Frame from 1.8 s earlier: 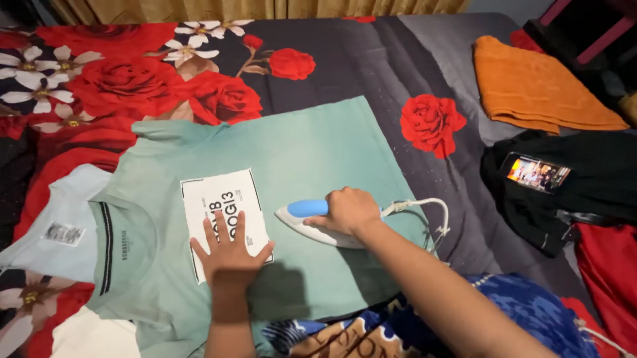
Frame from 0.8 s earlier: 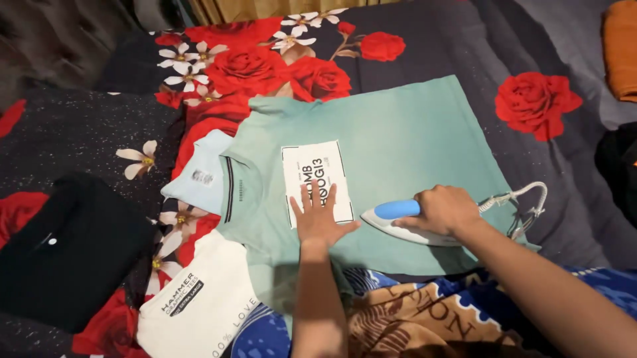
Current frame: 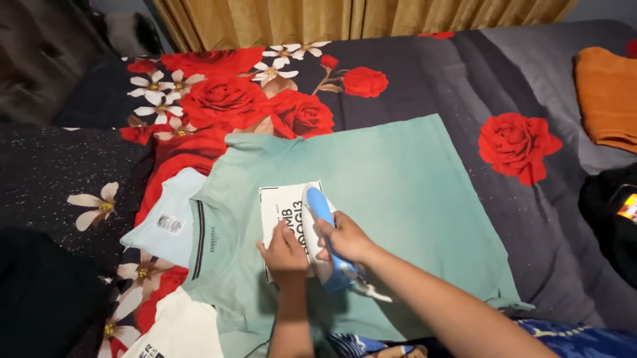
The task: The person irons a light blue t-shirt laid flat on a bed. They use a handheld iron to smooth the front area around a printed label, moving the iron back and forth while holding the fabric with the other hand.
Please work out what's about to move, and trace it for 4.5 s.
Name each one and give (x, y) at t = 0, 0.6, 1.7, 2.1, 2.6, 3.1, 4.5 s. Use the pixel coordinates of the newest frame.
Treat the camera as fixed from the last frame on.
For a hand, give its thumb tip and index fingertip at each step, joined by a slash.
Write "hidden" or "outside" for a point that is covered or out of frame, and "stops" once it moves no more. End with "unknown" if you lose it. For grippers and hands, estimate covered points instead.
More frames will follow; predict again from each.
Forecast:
blue and white corded iron: (325, 237) (335, 233) (292, 212) (276, 224) (288, 243) (301, 200) (296, 254)
left hand: (288, 229)/(285, 220) (335, 223)/(318, 219) (289, 201)/(272, 200) (271, 216)/(253, 216) (285, 227)/(270, 228) (298, 185)/(283, 191) (290, 238)/(275, 245)
right hand: (320, 220)/(321, 228) (421, 243)/(431, 211) (416, 238)/(427, 207) stops

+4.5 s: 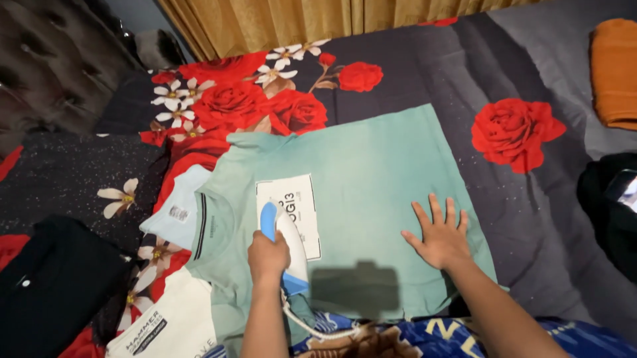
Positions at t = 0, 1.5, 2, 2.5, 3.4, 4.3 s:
blue and white corded iron: (285, 247) (270, 211) (270, 217) (285, 201) (333, 216) (308, 237)
left hand: (278, 232)/(266, 238) (268, 196)/(253, 203) (268, 205)/(254, 210) (282, 187)/(281, 201) (332, 205)/(324, 207) (306, 225)/(295, 229)

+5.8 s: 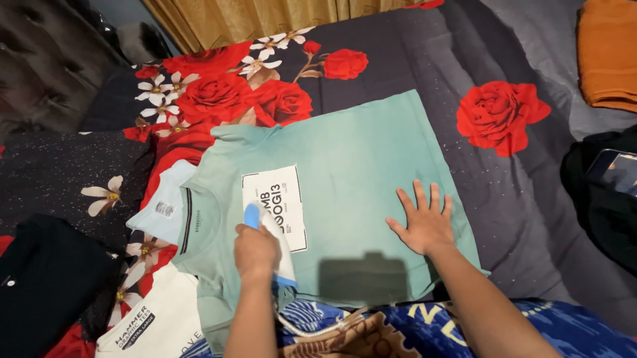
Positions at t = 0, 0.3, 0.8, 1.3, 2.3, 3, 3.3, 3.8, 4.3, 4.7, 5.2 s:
blue and white corded iron: (271, 245) (244, 253) (253, 238) (250, 217) (260, 203) (312, 195) (318, 210) (315, 249) (321, 227) (326, 238) (296, 225)
left hand: (262, 226)/(246, 233) (232, 233)/(214, 244) (246, 219)/(230, 225) (245, 197)/(231, 203) (249, 182)/(237, 189) (308, 173)/(296, 175) (317, 189)/(304, 193) (310, 222)/(293, 225) (316, 200)/(307, 212) (283, 226)/(266, 217) (301, 263)/(251, 224)
right hand: (389, 221)/(401, 189) (389, 221)/(402, 190) (388, 223)/(400, 191) (388, 224)/(400, 192) (387, 225)/(399, 192) (389, 225)/(400, 192) (390, 224)/(402, 191) (416, 225)/(432, 192) (401, 229)/(402, 197) (322, 240)/(331, 222) (282, 216)/(302, 206)

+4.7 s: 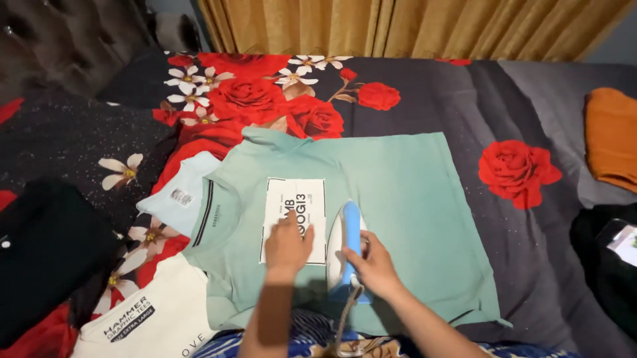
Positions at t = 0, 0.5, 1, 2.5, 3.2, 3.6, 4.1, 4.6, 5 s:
blue and white corded iron: (349, 249) (325, 229) (377, 215) (424, 170) (318, 210) (361, 201) (437, 201) (422, 210) (312, 236)
left hand: (312, 228)/(293, 217) (321, 268)/(277, 221) (317, 261)/(287, 217) (313, 220)/(296, 197) (299, 220)/(284, 199) (301, 221)/(284, 200) (304, 220)/(284, 199) (294, 227)/(288, 211) (273, 230)/(267, 210)
right hand: (347, 249)/(356, 234) (315, 218)/(333, 213) (373, 201)/(384, 205) (415, 145)/(441, 153) (297, 204)/(329, 197) (346, 200)/(371, 189) (419, 196)/(451, 192) (404, 204)/(435, 196) (316, 233)/(327, 224)

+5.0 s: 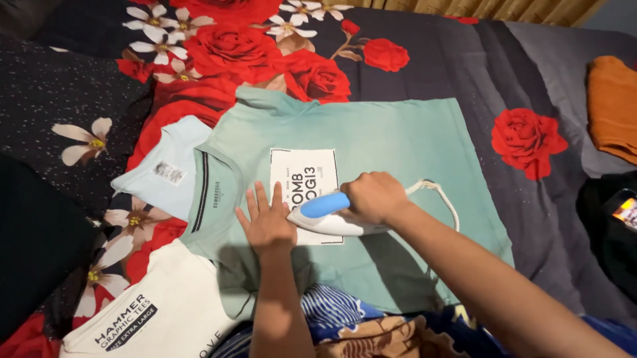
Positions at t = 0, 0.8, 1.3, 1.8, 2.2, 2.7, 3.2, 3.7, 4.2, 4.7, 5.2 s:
blue and white corded iron: (337, 214) (419, 257) (380, 197) (430, 222) (432, 231) (400, 231) (357, 206) (390, 181) (330, 184) (387, 172) (397, 174)
left hand: (285, 206)/(276, 184) (285, 208)/(278, 187) (286, 207)/(279, 189) (287, 208)/(280, 189) (302, 203)/(301, 206) (282, 213)/(275, 213) (275, 212)/(258, 197) (275, 210)/(261, 195) (275, 213)/(260, 197) (276, 212)/(264, 195) (302, 212)/(290, 194)
right hand: (343, 211)/(354, 201) (423, 256)/(428, 244) (368, 200)/(390, 185) (413, 223)/(436, 211) (417, 229)/(441, 217) (389, 232)/(409, 219) (343, 212)/(368, 197) (373, 179)/(402, 171) (318, 188)/(339, 172) (371, 169)/(397, 163) (421, 185)/(423, 159)

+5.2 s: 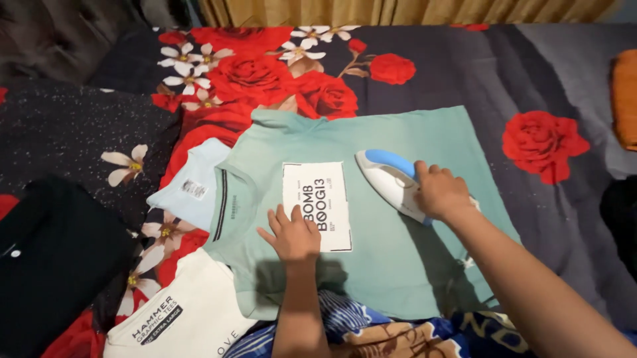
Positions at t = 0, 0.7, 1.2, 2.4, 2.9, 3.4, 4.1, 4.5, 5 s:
blue and white corded iron: (396, 183) (402, 188) (398, 187) (295, 220) (300, 202) (307, 197) (325, 215) (325, 220) (327, 214)
left hand: (308, 222)/(296, 207) (392, 196)/(388, 197) (402, 164)/(390, 171) (287, 199)/(281, 209) (294, 200)/(287, 196) (303, 193)/(306, 194) (323, 211)/(321, 213) (317, 197)/(320, 208) (325, 200)/(306, 198)
right hand: (422, 193)/(422, 168) (465, 211)/(463, 207) (461, 206)/(466, 188) (443, 218)/(448, 194) stops

